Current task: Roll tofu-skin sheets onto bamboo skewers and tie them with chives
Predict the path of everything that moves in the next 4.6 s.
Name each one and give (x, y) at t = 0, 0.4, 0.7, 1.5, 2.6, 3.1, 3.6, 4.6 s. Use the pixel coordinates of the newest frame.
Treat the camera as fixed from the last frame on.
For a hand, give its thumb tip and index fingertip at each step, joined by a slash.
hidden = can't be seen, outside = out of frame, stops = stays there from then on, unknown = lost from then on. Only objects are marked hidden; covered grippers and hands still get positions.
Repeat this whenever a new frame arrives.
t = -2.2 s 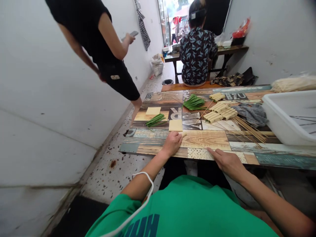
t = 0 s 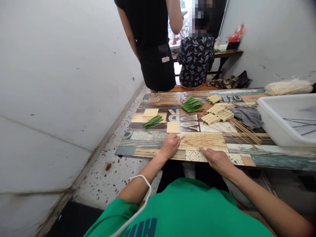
rolled tofu skin: (182, 137) (182, 136) (189, 140) (205, 128) (184, 133) stops
tofu-skin sheet: (173, 127) (173, 127) (173, 127) (173, 127) (170, 114) (174, 113) (174, 139) (174, 140)
left hand: (180, 139)/(179, 143) (180, 139)/(179, 143) (183, 142)/(183, 144) (200, 134)/(202, 132) (173, 144)/(175, 143) (173, 144)/(176, 142) (178, 156)/(178, 147) (178, 155)/(177, 148)
right hand: (208, 156)/(199, 148) (199, 148)/(192, 143) (203, 149)/(198, 147) (220, 137)/(218, 136) (177, 115)/(176, 117) (178, 110)/(178, 112) (180, 139)/(181, 139) (157, 119)/(156, 119)

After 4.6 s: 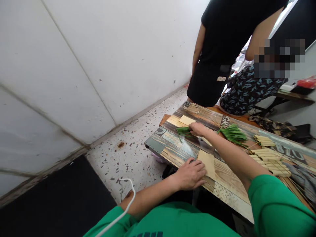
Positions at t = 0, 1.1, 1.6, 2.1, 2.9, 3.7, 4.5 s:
small bunch of chives: hidden (191, 131) (193, 132) (196, 134) (196, 133) (204, 143) (211, 161)
left hand: (206, 183)/(206, 174) (199, 162)/(201, 156) (190, 133)/(189, 136) (191, 128)/(190, 118) (192, 137)/(192, 141) (200, 140)/(202, 142) (211, 161)/(211, 158)
right hand: (192, 131)/(190, 131) (195, 128)/(194, 128) (198, 136)/(193, 137) (193, 138)/(194, 140) (199, 141)/(197, 141) (204, 143)/(206, 145) (214, 161)/(213, 162)

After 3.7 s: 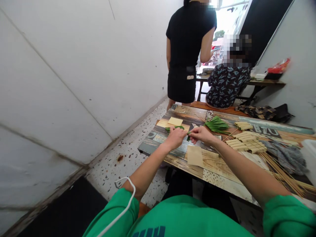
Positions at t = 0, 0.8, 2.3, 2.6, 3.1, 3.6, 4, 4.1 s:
small bunch of chives: (188, 136) (196, 150) hidden hidden hidden hidden hidden hidden
left hand: (185, 135)/(187, 136) (197, 151)/(197, 148) (197, 162)/(197, 163) (195, 160)/(198, 158) (196, 161)/(195, 161) stops
right hand: (186, 136)/(189, 137) (197, 150)/(198, 151) (198, 160)/(198, 163) (198, 160)/(198, 163) (198, 158)/(200, 162) (200, 157)/(197, 158) (196, 159)/(197, 162) (196, 159)/(197, 163)

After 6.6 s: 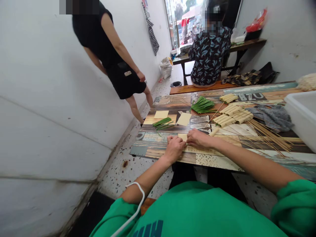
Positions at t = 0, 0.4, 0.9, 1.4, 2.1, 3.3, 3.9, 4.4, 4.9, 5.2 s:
rolled tofu skin: (214, 132) (214, 132) (214, 132) (214, 132) (214, 132) (214, 132) (214, 132) (191, 137) (202, 133) (216, 135)
tofu-skin sheet: (183, 137) (184, 137) (184, 137) (184, 135) (186, 133) (190, 134) (189, 135) (189, 134) (199, 130) (214, 132)
left hand: (186, 144)/(184, 147) (185, 142)/(183, 146) (183, 138)/(183, 141) (184, 137)/(182, 140) (183, 135)/(183, 136) (188, 136)/(185, 139) (188, 136)/(186, 140) (188, 137)/(187, 140) (200, 137)/(198, 136) (217, 139)/(212, 136)
right hand: (187, 144)/(190, 146) (186, 142)/(189, 144) (187, 139)/(187, 140) (187, 137)/(187, 137) (234, 139)/(233, 142) (212, 149)/(210, 151) (208, 146)/(208, 150) (204, 142)/(203, 147) (218, 139)/(216, 141) (232, 140)/(231, 142)

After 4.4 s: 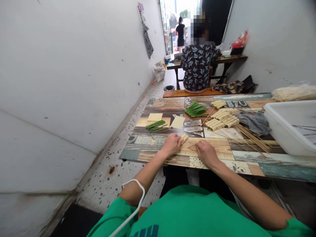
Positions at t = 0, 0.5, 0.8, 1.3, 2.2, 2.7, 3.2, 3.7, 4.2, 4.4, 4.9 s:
rolled tofu skin: (185, 140) (195, 136) (208, 137) stops
tofu-skin sheet: (183, 137) (193, 133) (207, 135) (203, 137) stops
tofu-skin sheet: (178, 122) (178, 122) (178, 122) (178, 122) (178, 122) (177, 122) (175, 140) stops
small bunch of chives: hidden hidden hidden hidden hidden hidden hidden (153, 124) (153, 123) (156, 123) (162, 123)
left hand: (182, 140)/(180, 143) (193, 139)/(192, 138) (209, 141)/(204, 138) (167, 145)/(170, 142) (158, 130)/(157, 121) (159, 139)/(159, 134) (171, 150)/(171, 143) (174, 153)/(174, 148) (174, 153)/(174, 147) (163, 140)/(165, 135) (159, 126)/(160, 127)
right hand: (197, 144)/(196, 149) (210, 141)/(208, 144) (222, 142)/(221, 144) (224, 134)/(225, 138) (163, 115)/(164, 115) (177, 121)/(180, 124) (168, 132)/(168, 131) (157, 125)/(158, 122) (159, 123)/(160, 122) (162, 122)/(163, 122) (167, 121)/(167, 123)

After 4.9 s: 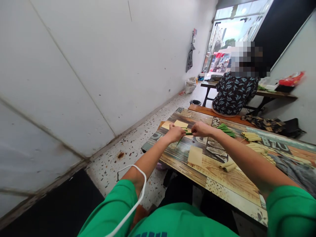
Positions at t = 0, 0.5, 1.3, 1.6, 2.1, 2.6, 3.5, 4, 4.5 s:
small bunch of chives: (188, 133) (191, 135) (195, 139) (195, 147) (196, 153) (196, 158) hidden hidden hidden
left hand: (185, 135)/(185, 136) (188, 135)/(187, 139) (197, 135)/(200, 137) (201, 142)/(200, 148) (197, 153)/(198, 151) (195, 159)/(195, 161) (195, 159)/(194, 163) (195, 159)/(195, 160) (195, 157)/(194, 159)
right hand: (194, 133)/(192, 135) (195, 138)/(194, 139) (197, 137)/(200, 139) (200, 146)/(201, 146) (200, 155)/(199, 155) (199, 162)/(197, 164) (197, 161)/(197, 163) (198, 159)/(196, 160) (197, 161)/(195, 160)

